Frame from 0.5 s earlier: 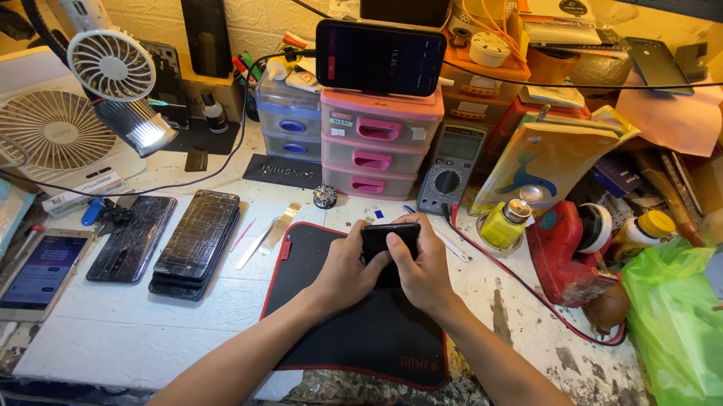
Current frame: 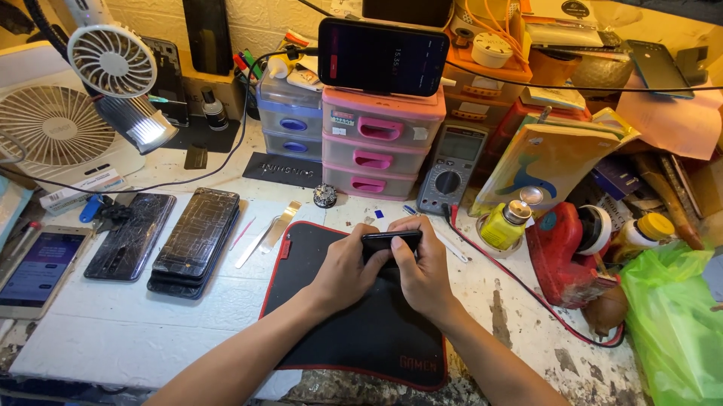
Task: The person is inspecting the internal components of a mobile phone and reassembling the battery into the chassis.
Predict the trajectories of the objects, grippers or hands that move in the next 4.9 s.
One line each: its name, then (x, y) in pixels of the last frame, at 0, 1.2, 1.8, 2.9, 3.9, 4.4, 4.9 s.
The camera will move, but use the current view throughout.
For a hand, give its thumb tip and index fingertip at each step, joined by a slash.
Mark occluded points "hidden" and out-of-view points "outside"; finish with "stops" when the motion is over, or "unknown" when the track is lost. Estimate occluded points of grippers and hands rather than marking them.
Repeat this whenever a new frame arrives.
black smartphone: (391, 240) (387, 247) (393, 249) (393, 200) (410, 202) (407, 204) (406, 208)
left hand: (385, 250)/(378, 239) (382, 254)/(378, 237) (386, 248)/(383, 245) (337, 186)/(354, 185) (370, 217)/(382, 204) (365, 212)/(377, 213) (366, 221)/(376, 224)
right hand: (398, 236)/(394, 234) (394, 251)/(391, 241) (390, 251)/(394, 242) (437, 201)/(422, 204) (455, 193)/(443, 196) (450, 192)/(437, 194) (451, 192)/(437, 194)

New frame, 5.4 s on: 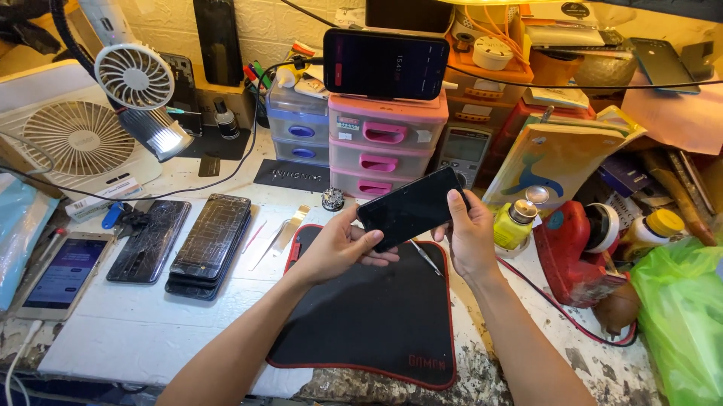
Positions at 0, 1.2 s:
black smartphone: (411, 210) (407, 225)
left hand: (381, 232)/(386, 228) (389, 245)/(382, 208)
right hand: (452, 192)/(440, 194) (435, 211)/(432, 223)

